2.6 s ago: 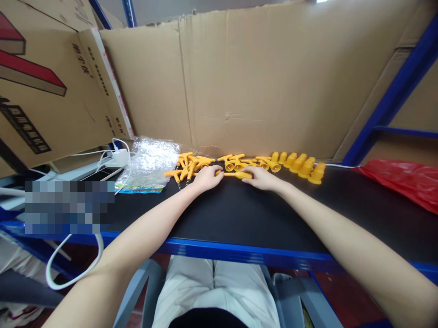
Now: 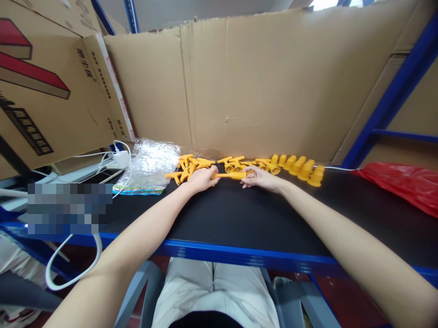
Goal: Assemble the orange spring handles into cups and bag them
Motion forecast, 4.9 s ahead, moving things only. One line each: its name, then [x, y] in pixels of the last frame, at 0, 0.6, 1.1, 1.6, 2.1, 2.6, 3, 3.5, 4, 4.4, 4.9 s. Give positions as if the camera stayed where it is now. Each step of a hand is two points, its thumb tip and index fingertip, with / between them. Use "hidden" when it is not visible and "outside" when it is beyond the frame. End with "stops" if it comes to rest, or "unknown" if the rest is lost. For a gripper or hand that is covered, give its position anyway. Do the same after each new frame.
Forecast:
right hand: [243, 180]/[241, 173] [243, 179]/[243, 175] [243, 173]/[243, 179] [241, 169]/[242, 180] [241, 175]/[242, 177] [240, 170]/[245, 180] [241, 179]/[242, 173] [241, 173]/[245, 181] [242, 180]/[240, 172] [240, 174]/[244, 179] [240, 168]/[245, 184]

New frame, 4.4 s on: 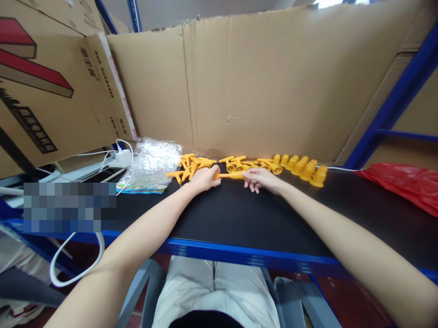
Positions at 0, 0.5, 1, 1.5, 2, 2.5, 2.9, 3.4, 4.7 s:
orange T-handle with metal spiral: [218, 176] [218, 177] [218, 176] [218, 176] [218, 176] [218, 174] [259, 146] [264, 155] [264, 159]
orange plastic cup: [239, 175] [239, 176] [238, 175] [238, 176] [237, 175] [238, 174] [274, 152] [273, 162] [274, 168]
left hand: [218, 180]/[218, 174] [219, 180]/[219, 174] [218, 179]/[218, 173] [219, 179]/[218, 173] [219, 179]/[218, 173] [220, 177]/[220, 170] [216, 173]/[217, 160] [216, 175]/[218, 166] [201, 171]/[207, 171]
right hand: [242, 174]/[245, 179] [242, 168]/[246, 184] [242, 178]/[241, 175] [242, 174]/[243, 181] [242, 178]/[241, 175] [242, 178]/[243, 174] [268, 158]/[272, 150] [273, 168]/[269, 161] unknown

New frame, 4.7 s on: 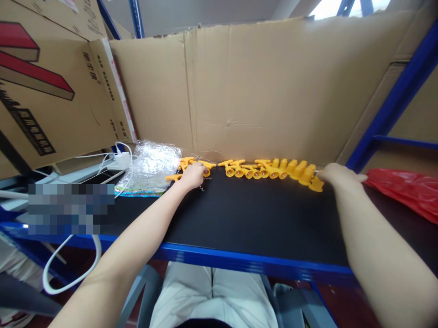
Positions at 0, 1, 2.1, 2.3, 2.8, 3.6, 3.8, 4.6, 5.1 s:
orange T-handle with metal spiral: [198, 173] [201, 172] [210, 173] [214, 174] [217, 184] stops
orange plastic cup: [316, 184] hidden [246, 179] [246, 179] [249, 183] [251, 182] [251, 183] [240, 185] [241, 184]
left hand: [200, 174]/[206, 174] [205, 174]/[205, 175] [210, 175]/[212, 176] [219, 177]/[219, 175] [219, 185]/[215, 182] [218, 185]/[213, 183] [218, 185]/[214, 183] [221, 187]/[218, 184] [217, 187]/[218, 179]

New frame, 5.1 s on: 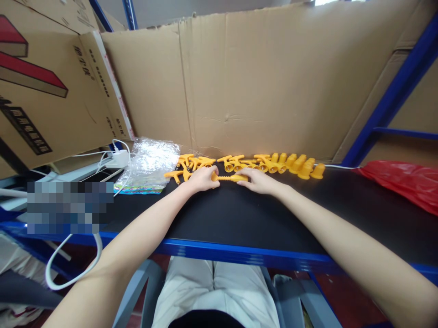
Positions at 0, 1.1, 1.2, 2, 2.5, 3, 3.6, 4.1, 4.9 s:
right hand: [239, 182]/[234, 176] [241, 172]/[244, 180] [241, 169]/[245, 182] [242, 169]/[246, 183] [242, 175]/[242, 177] [242, 178]/[240, 171] [240, 175]/[240, 176] [241, 171]/[246, 182] [241, 175]/[242, 178]

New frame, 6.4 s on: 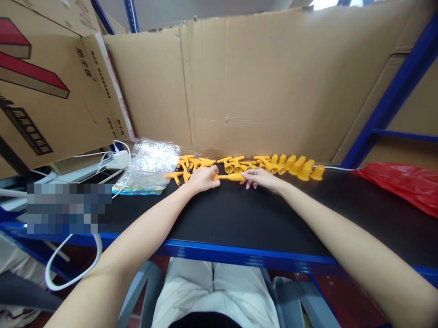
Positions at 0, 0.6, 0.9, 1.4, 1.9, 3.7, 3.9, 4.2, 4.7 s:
orange T-handle with metal spiral: [217, 177] [217, 177] [217, 176] [242, 151] [260, 157] [271, 155] stops
orange plastic cup: [236, 177] [236, 177] [235, 176] [261, 153] [273, 161] [280, 164] stops
orange plastic cup: [305, 173] [305, 173] [305, 173] [305, 173] [305, 173] hidden [299, 174] [297, 174] [288, 179]
left hand: [217, 181]/[218, 174] [216, 181]/[217, 174] [217, 180]/[218, 171] [217, 176]/[219, 167] [217, 177]/[219, 173] [215, 178]/[218, 176] [216, 178]/[218, 176] [215, 178]/[218, 177] [203, 168]/[208, 167]
right hand: [240, 174]/[240, 180] [240, 181]/[239, 176] [241, 179]/[240, 175] [260, 159]/[262, 150] [275, 165]/[269, 158] unknown

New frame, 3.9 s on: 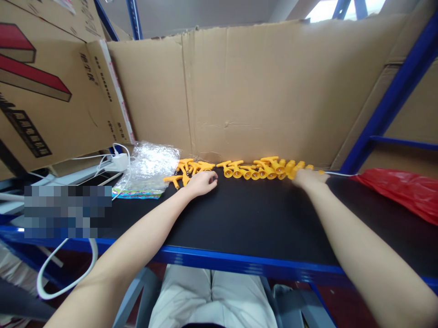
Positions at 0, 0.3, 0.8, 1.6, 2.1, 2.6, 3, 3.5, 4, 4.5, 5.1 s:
orange T-handle with metal spiral: [174, 180] [174, 180] [174, 180] [175, 182] [177, 182] [185, 175] [208, 180] [210, 180] [214, 180] stops
orange plastic cup: [298, 179] [296, 179] [288, 184] [254, 181] [249, 180] [251, 179] [247, 183] [241, 184] [238, 182] stops
left hand: [215, 182]/[217, 180] [215, 182]/[217, 181] [203, 172]/[207, 171] [174, 182]/[178, 181] [174, 180]/[179, 182] [182, 173]/[186, 171] [210, 182]/[209, 179] [210, 182]/[209, 179] [215, 183]/[213, 179] stops
right hand: [293, 177]/[297, 169] [292, 179]/[295, 170] [281, 177]/[282, 168] [251, 187]/[254, 182] [246, 186]/[252, 185] [250, 183]/[250, 178] [250, 188]/[247, 179] [245, 189]/[243, 181] [241, 188]/[239, 180] [241, 184]/[240, 180] [241, 178]/[242, 186]

